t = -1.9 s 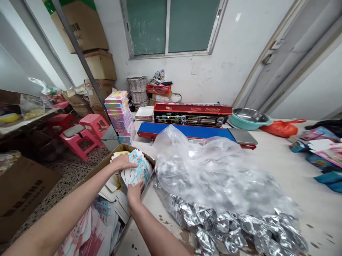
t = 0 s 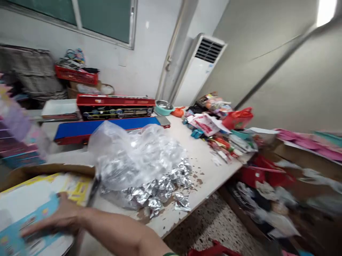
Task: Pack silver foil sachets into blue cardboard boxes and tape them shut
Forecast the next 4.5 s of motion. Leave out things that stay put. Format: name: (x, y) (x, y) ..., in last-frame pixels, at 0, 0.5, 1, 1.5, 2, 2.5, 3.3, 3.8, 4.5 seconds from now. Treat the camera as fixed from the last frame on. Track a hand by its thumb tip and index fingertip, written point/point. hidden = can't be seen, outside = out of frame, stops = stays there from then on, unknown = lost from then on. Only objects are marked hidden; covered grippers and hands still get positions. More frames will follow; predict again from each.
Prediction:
stack of flat blue and white cartons: (29, 224) outside (128, 228) (204, 209) (205, 176) (199, 172) (195, 166) stops
left hand: (92, 184)/(93, 179) outside unknown

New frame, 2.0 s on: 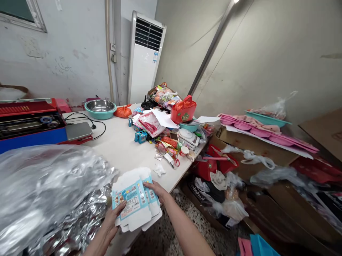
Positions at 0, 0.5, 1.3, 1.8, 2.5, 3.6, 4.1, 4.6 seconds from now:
stack of flat blue and white cartons: (135, 200) (139, 189) (134, 182) stops
black tape dispenser: hidden hidden hidden hidden (148, 134) (147, 133) (136, 120) (121, 144)
left hand: (128, 202)/(126, 198) (133, 182)/(128, 187) (149, 178)/(146, 168) (142, 166)/(142, 157) (144, 129)/(142, 130) (143, 129)/(141, 130) (128, 118)/(126, 120) (114, 139)/(110, 141)
right hand: (144, 184)/(141, 184) (154, 157)/(155, 157) (152, 139)/(152, 136) (155, 138)/(155, 137) (158, 134)/(155, 129) (160, 127)/(158, 127) (161, 126)/(160, 126) (161, 126)/(161, 128)

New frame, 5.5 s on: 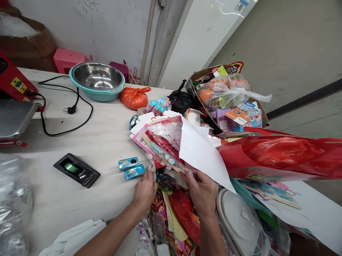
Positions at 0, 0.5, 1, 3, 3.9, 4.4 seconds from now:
stack of flat blue and white cartons: (75, 240) (75, 240) (75, 240) outside outside (85, 249)
pile of red printed packaging and white paper: (179, 146) (180, 141) (176, 145) (169, 157) stops
small blue tin: (128, 164) (128, 164) (138, 160) stops
left hand: (152, 181)/(152, 175) (176, 168)/(180, 161) (138, 173)/(129, 157) outside outside outside
right hand: (188, 170)/(186, 171) (196, 165)/(196, 165) (187, 168)/(187, 170) outside outside outside/(76, 252)

